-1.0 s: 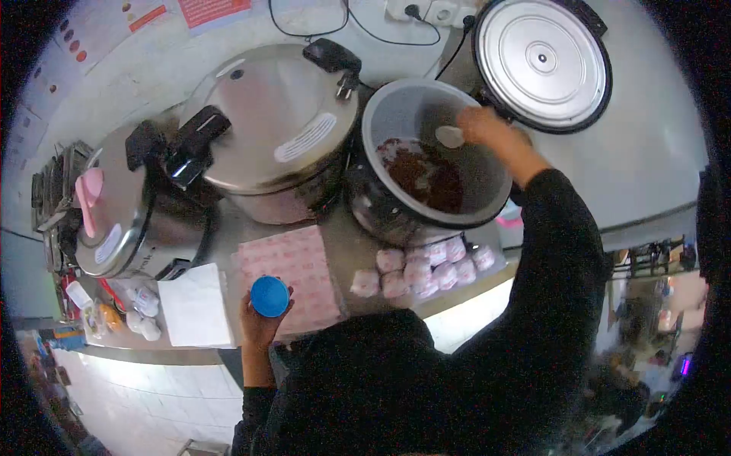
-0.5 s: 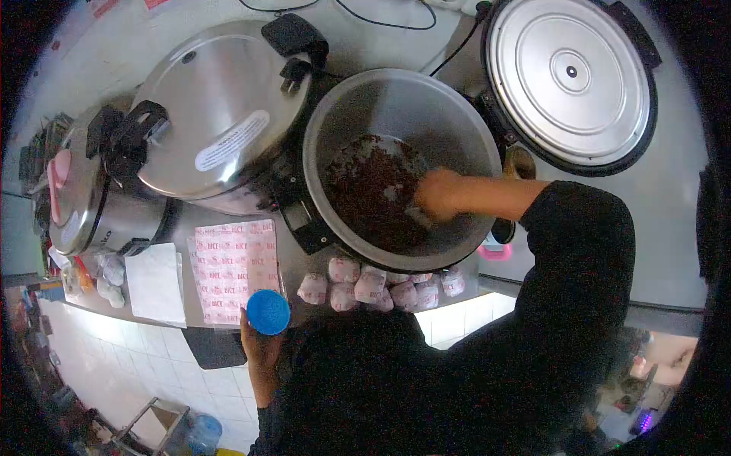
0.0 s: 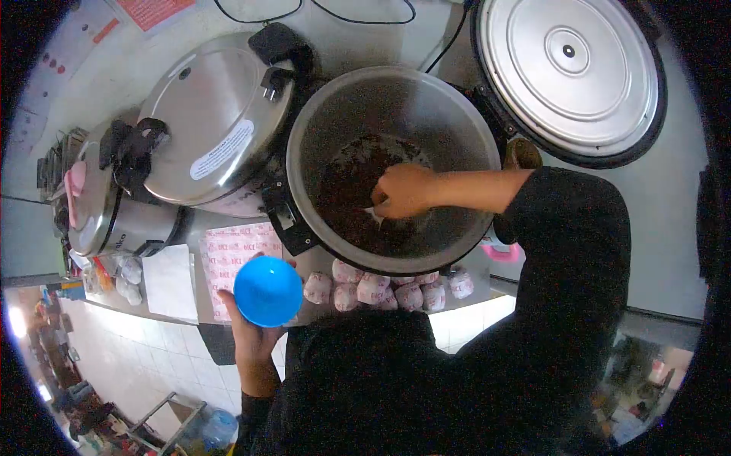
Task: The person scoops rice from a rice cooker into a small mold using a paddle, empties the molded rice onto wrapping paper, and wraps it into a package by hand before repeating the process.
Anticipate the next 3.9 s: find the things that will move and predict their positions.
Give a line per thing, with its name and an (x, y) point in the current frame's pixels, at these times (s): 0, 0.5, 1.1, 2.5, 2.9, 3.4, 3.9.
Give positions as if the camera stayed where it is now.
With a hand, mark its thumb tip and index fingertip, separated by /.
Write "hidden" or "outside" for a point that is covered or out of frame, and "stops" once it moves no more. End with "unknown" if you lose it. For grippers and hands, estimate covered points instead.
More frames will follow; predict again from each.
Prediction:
small blue plastic mold: (268, 291) (323, 178) (387, 155) (290, 214) (375, 160) (396, 149) (369, 140)
white rice paddle: (376, 212) (427, 154) (435, 129) (384, 185) (433, 127) (425, 167) (445, 133)
left hand: (212, 287)/(258, 254) (303, 162)/(308, 145) (347, 129)/(386, 127) (239, 201)/(279, 183) (358, 134)/(388, 128) (386, 125)/(408, 125) (333, 99)/(374, 101)
right hand: (381, 211)/(385, 205) (437, 151)/(440, 154) (458, 195)/(461, 181) (394, 179)/(398, 178) (460, 159)/(468, 158) (424, 217)/(431, 211) (471, 171)/(463, 183)

